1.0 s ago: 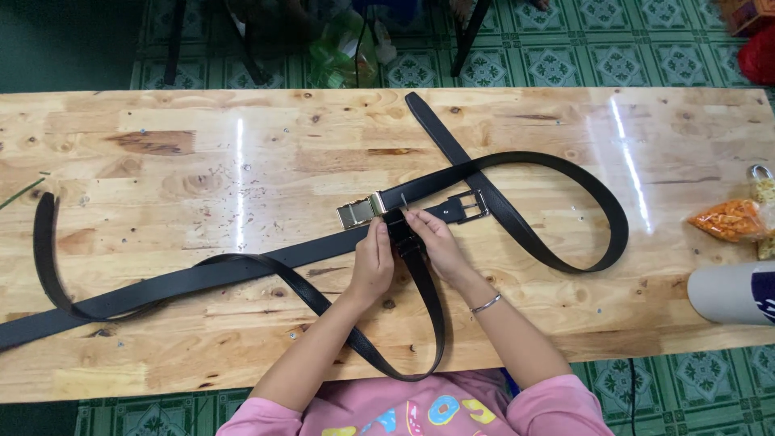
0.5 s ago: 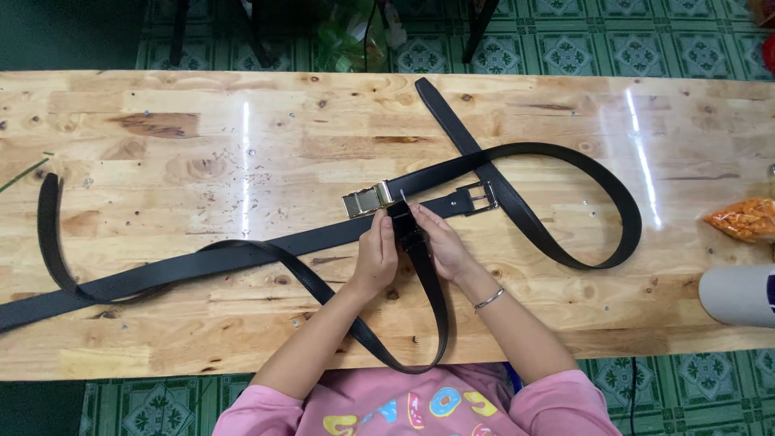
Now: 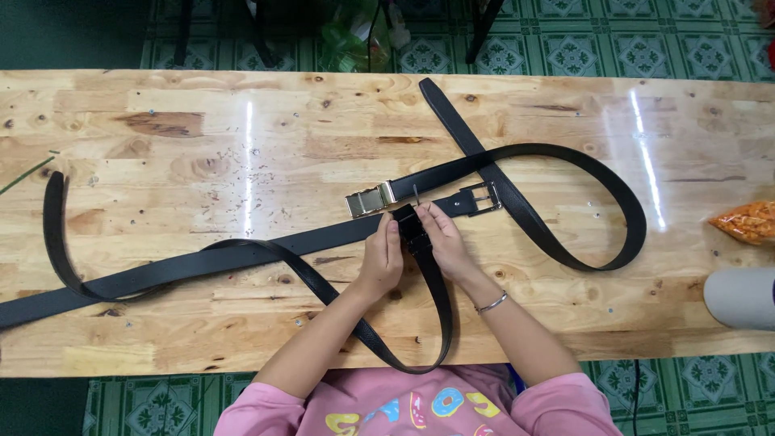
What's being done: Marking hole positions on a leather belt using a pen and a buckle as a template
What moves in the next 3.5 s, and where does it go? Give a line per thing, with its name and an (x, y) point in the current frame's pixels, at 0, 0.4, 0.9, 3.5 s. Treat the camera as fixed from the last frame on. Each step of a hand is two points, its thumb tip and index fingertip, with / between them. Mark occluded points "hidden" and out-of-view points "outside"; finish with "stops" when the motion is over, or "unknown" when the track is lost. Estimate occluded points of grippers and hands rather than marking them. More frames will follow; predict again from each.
small green-handled tool with metal tip: (418, 201) (427, 203) (429, 199) (462, 205)
left hand: (391, 226)/(401, 233) (388, 224)/(401, 235) (383, 216)/(395, 229) outside
right hand: (419, 207)/(412, 218) (421, 209)/(418, 225) (412, 210)/(411, 203) (430, 207)/(437, 189)

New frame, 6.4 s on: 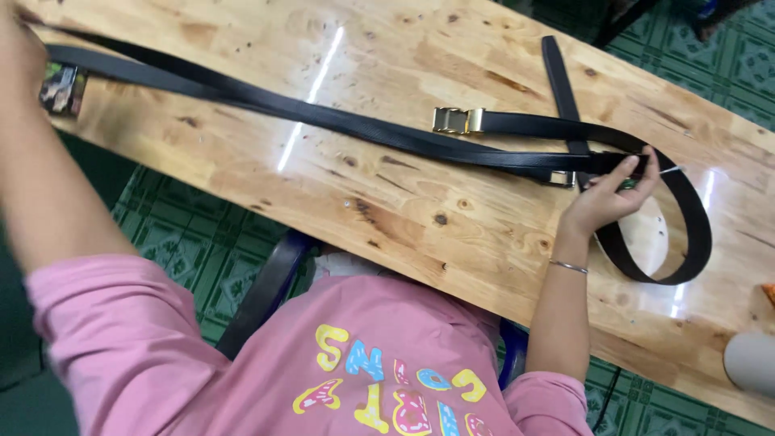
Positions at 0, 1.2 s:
small green-handled tool with metal tip: (642, 179) (615, 179)
left hand: (37, 24)/(48, 30) outside
right hand: (635, 159)/(647, 151) (619, 164)/(625, 160)

